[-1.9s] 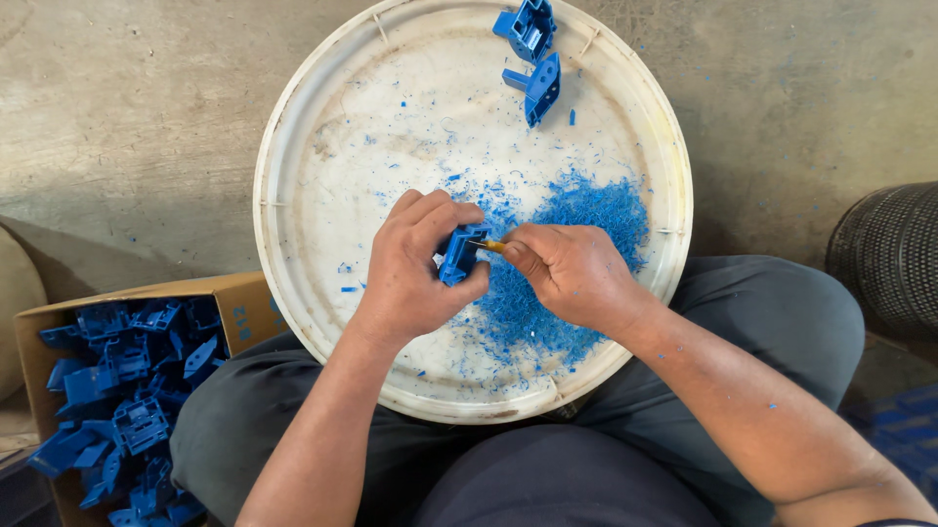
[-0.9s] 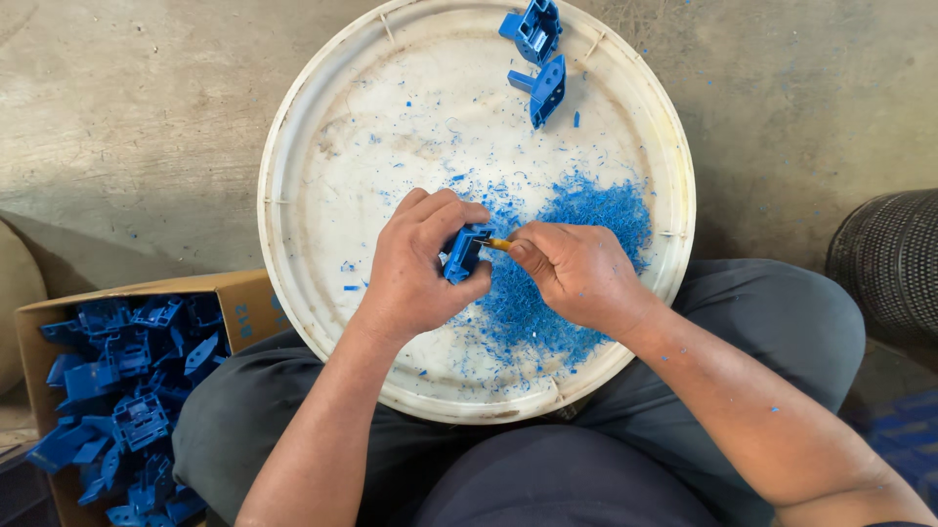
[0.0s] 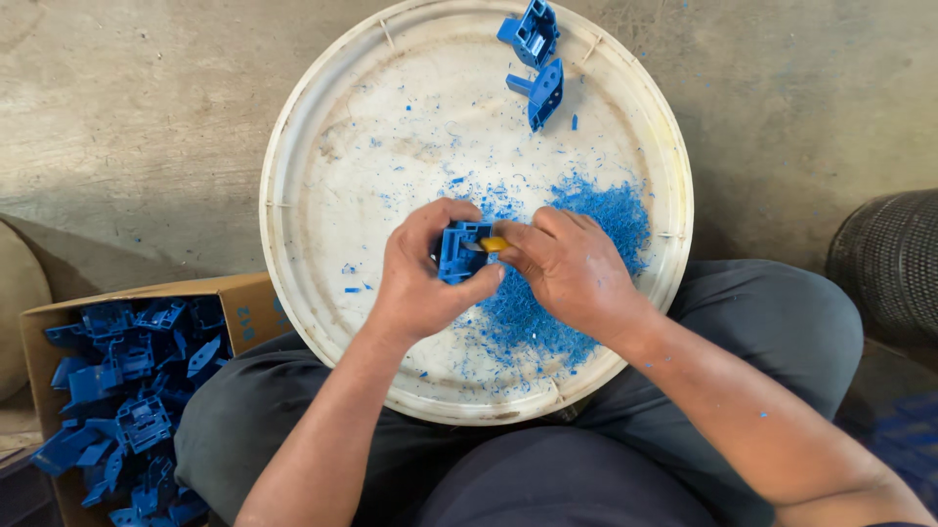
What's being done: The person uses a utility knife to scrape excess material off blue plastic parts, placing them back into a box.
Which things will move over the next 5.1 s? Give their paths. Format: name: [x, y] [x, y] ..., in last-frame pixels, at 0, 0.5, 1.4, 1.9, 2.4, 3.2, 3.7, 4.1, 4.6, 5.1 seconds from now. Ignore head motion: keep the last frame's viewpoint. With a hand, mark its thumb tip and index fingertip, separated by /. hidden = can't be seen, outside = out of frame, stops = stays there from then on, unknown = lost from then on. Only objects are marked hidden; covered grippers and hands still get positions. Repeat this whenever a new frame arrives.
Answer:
yellow utility knife: [497, 243] [502, 234] [494, 245] [495, 237] [498, 230] [494, 238] [493, 239] [493, 243] [486, 260] [495, 257]
left hand: [495, 270]/[475, 224] [513, 257]/[475, 217] [516, 260]/[480, 223] [513, 253]/[477, 213] [511, 251]/[468, 207] [507, 267]/[472, 217] [508, 265]/[474, 216] [507, 259]/[471, 216] [489, 282]/[480, 229] [489, 289]/[481, 227]
right hand: [501, 257]/[498, 230] [512, 240]/[513, 247] [512, 257]/[508, 255] [509, 254]/[501, 234] [512, 247]/[507, 232] [518, 259]/[495, 225] [516, 257]/[495, 223] [516, 259]/[494, 229] [495, 264]/[498, 271] [495, 274]/[495, 247]

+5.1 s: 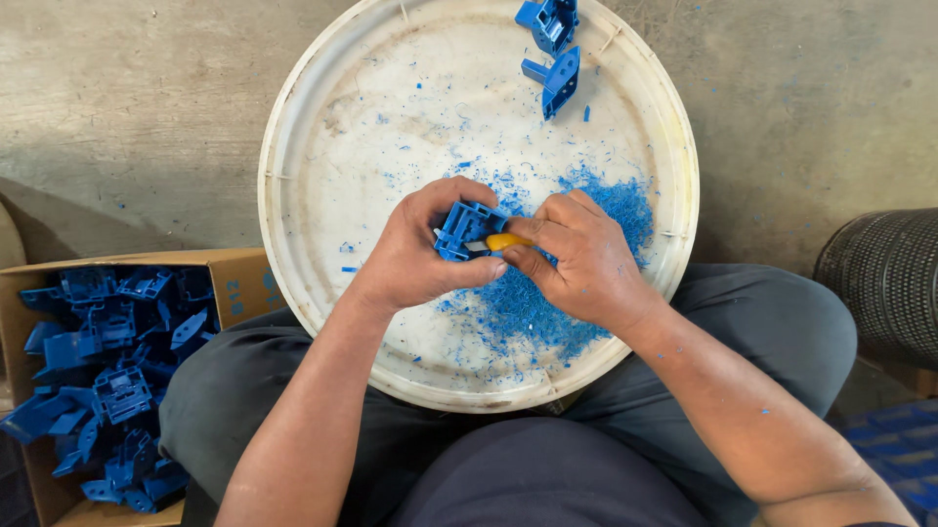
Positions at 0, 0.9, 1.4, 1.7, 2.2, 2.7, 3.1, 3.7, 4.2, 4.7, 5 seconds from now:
yellow utility knife: [507, 242] [518, 217] [544, 206] [525, 227] [508, 224] [503, 238] [503, 239] [548, 215] [586, 192] [557, 218] [550, 226]
blue plastic part: [469, 231] [489, 205] [505, 202] [482, 218] [470, 217] [471, 223] [470, 223] [478, 221] [517, 203] [487, 218] [491, 223]
left hand: [500, 272]/[496, 210] [523, 244]/[510, 193] [537, 248]/[523, 204] [531, 252]/[512, 196] [513, 258]/[495, 198] [507, 264]/[496, 203] [503, 264]/[494, 205] [514, 260]/[493, 192] [505, 223]/[475, 160] [478, 186]/[486, 191] [489, 197]/[489, 202]
right hand: [506, 258]/[508, 231] [538, 234]/[530, 213] [555, 224]/[555, 202] [546, 243]/[537, 220] [518, 238]/[515, 220] [512, 251]/[509, 230] [512, 255]/[509, 229] [547, 222]/[553, 218] [554, 213]/[557, 185] [511, 256]/[522, 217] [518, 264]/[526, 231]

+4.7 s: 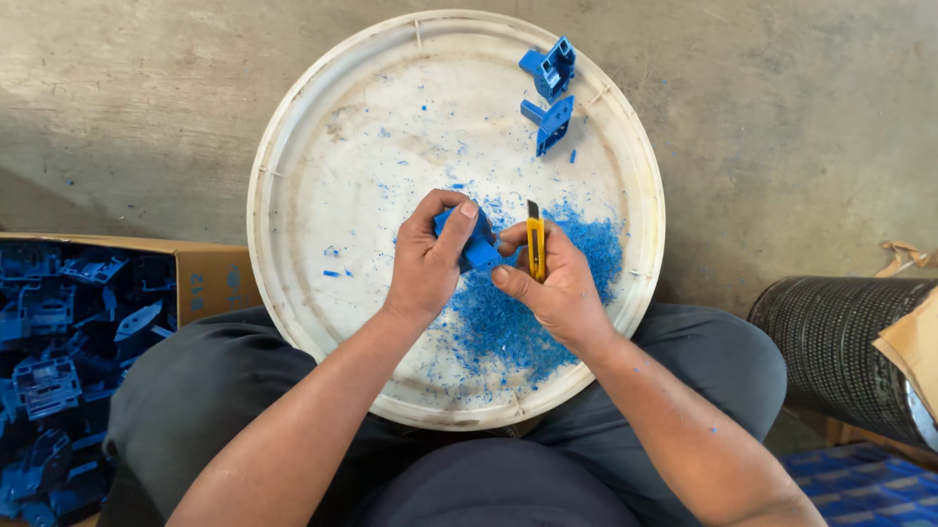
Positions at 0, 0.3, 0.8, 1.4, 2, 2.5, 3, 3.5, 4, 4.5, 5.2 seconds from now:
yellow utility knife: [536, 246] [527, 254] [485, 295] [639, 217] [592, 239] [653, 72] [599, 160] [578, 237] [543, 242] [556, 246] [545, 248]
blue plastic part: [472, 239] [472, 245] [458, 296] [237, 258] hidden hidden hidden hidden hidden hidden hidden
blue plastic part: [551, 123] [551, 123] [551, 123] [551, 123] [551, 123] [633, 84] [584, 200] [535, 251] [491, 267] [498, 273] [488, 261]
left hand: [468, 207]/[473, 214] [474, 220]/[472, 225] [459, 271]/[464, 279] [237, 254]/[223, 247] [255, 308]/[229, 287] [379, 318]/[332, 292] unknown
right hand: [491, 277]/[503, 242] [495, 286]/[503, 257] [477, 311]/[471, 292] [605, 230]/[602, 223] [577, 243]/[582, 233] [614, 116]/[648, 68] [585, 159]/[562, 178] [552, 240]/[549, 232] [551, 251]/[537, 227] [535, 256]/[541, 245] [548, 252]/[532, 230]

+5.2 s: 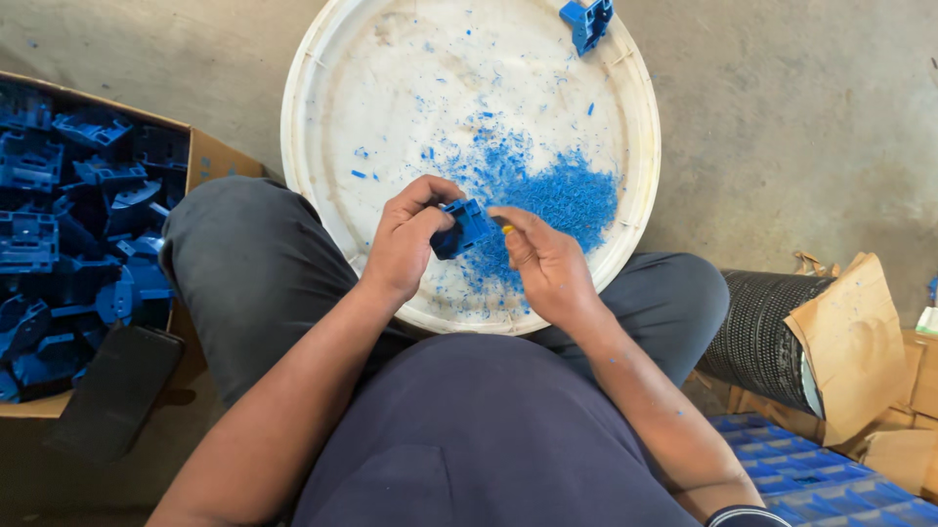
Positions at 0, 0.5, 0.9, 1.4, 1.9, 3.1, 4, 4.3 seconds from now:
yellow utility knife: [507, 230] [492, 240] [488, 246] [485, 252] [479, 258] [484, 256] [482, 266] [480, 275]
blue plastic part: [462, 228] [451, 250] [454, 258] [456, 263] [455, 260] [457, 261] [454, 255] [455, 253]
left hand: [447, 216]/[459, 202] [460, 199]/[459, 200] [463, 212]/[464, 205] [468, 215]/[467, 211] [467, 217]/[467, 217] [470, 217]/[469, 212] [465, 213]/[462, 210] [462, 212]/[460, 208]
right hand: [510, 234]/[497, 210] [445, 295]/[477, 234] [440, 299]/[474, 248] [439, 300]/[479, 254] [438, 290]/[486, 265] [439, 290]/[484, 259] [437, 286]/[490, 275] [439, 285]/[493, 281]

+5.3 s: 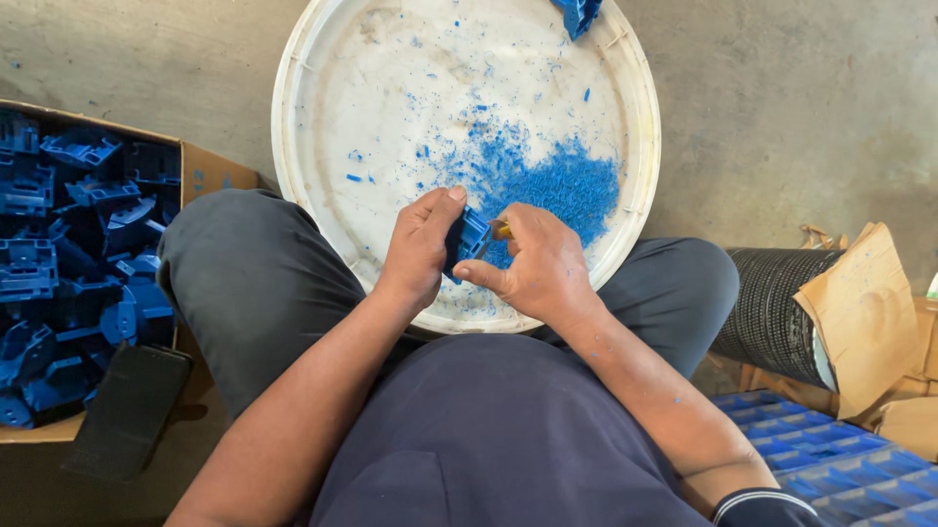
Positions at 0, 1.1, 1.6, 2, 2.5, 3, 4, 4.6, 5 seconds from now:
blue plastic part: [467, 240] [472, 242] [463, 223] [477, 204] [470, 209] [452, 243] [460, 246] [454, 237] [462, 237]
left hand: [456, 190]/[457, 224] [468, 195]/[468, 228] [451, 185]/[462, 206] [466, 212]/[463, 211] [469, 207]/[465, 212] [453, 185]/[455, 217] [465, 191]/[462, 219] [454, 185]/[461, 207] [464, 186]/[460, 216]
right hand: [452, 277]/[502, 234] [451, 281]/[505, 261] [468, 260]/[500, 256] [464, 243]/[506, 237] [466, 246]/[501, 257] [485, 248]/[478, 239] [471, 257]/[475, 245] [508, 219]/[497, 202] [463, 275]/[491, 229]

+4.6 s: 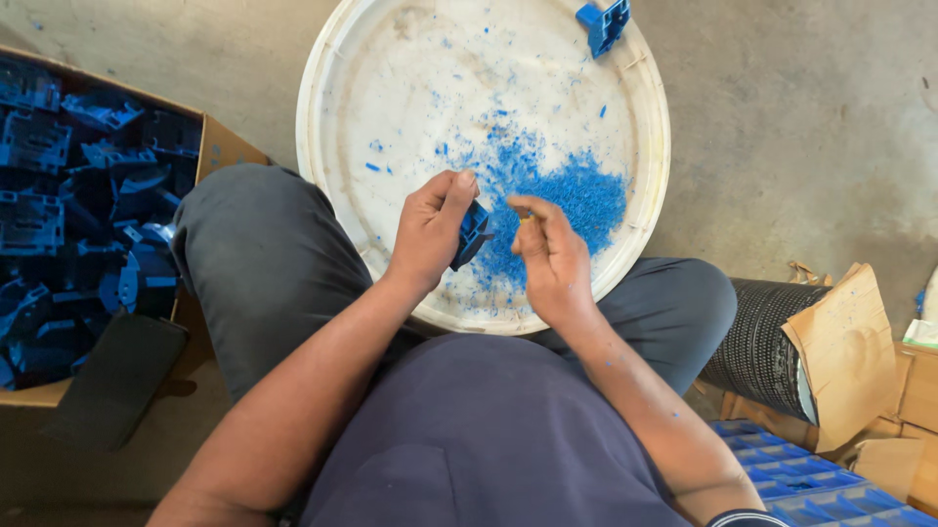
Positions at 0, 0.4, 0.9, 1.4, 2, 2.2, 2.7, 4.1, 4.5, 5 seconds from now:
yellow utility knife: hidden [520, 235] [506, 242] [497, 249] [495, 255] [491, 256] [498, 251] [502, 255] [506, 248] [512, 244]
left hand: [474, 183]/[478, 206] [485, 186]/[476, 215] [489, 193]/[473, 221] [488, 191]/[471, 219] [483, 182]/[469, 215] [477, 179]/[466, 211] [481, 180]/[466, 214] [453, 167]/[449, 203] [448, 168]/[459, 196] [447, 163]/[450, 202]
right hand: [525, 222]/[513, 205] [476, 272]/[506, 230] [460, 281]/[503, 247] [453, 285]/[498, 253] [453, 278]/[497, 262] [452, 278]/[494, 261] [451, 277]/[497, 254] [459, 266]/[501, 265] [471, 249]/[510, 262] [468, 262]/[499, 247]

